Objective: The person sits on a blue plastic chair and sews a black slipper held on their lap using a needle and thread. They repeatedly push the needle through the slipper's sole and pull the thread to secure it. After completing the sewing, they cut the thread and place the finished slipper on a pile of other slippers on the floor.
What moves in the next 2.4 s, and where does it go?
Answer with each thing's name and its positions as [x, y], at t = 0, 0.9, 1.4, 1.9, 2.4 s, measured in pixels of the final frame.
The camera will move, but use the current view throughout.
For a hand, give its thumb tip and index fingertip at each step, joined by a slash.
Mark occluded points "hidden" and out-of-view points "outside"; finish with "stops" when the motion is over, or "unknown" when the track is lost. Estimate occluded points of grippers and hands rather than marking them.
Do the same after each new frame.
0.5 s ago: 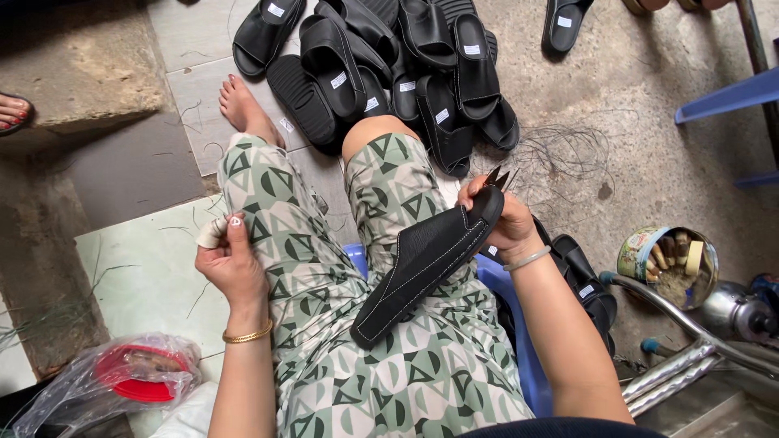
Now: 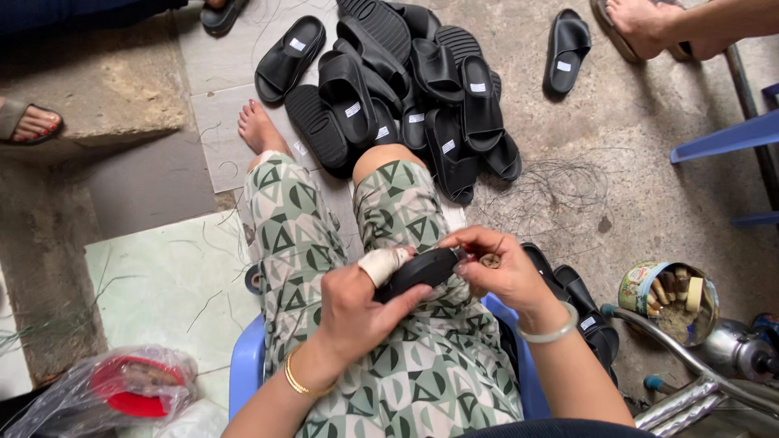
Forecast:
black slipper with stitching: [420, 271] [417, 281] [431, 281] [714, 229] hidden
red thread snips: [470, 255] [469, 264] [479, 261] outside [595, 229]
wooden-handled sewing awl: [489, 260] [499, 263] [497, 271] outside hidden
left hand: [428, 289]/[405, 251] [427, 293]/[423, 265] [440, 299]/[435, 268] [315, 209]/[305, 200] [318, 217]/[308, 202]
right hand: [457, 268]/[445, 247] [455, 266]/[451, 257] [460, 303]/[450, 250] outside [586, 235]/[588, 235]

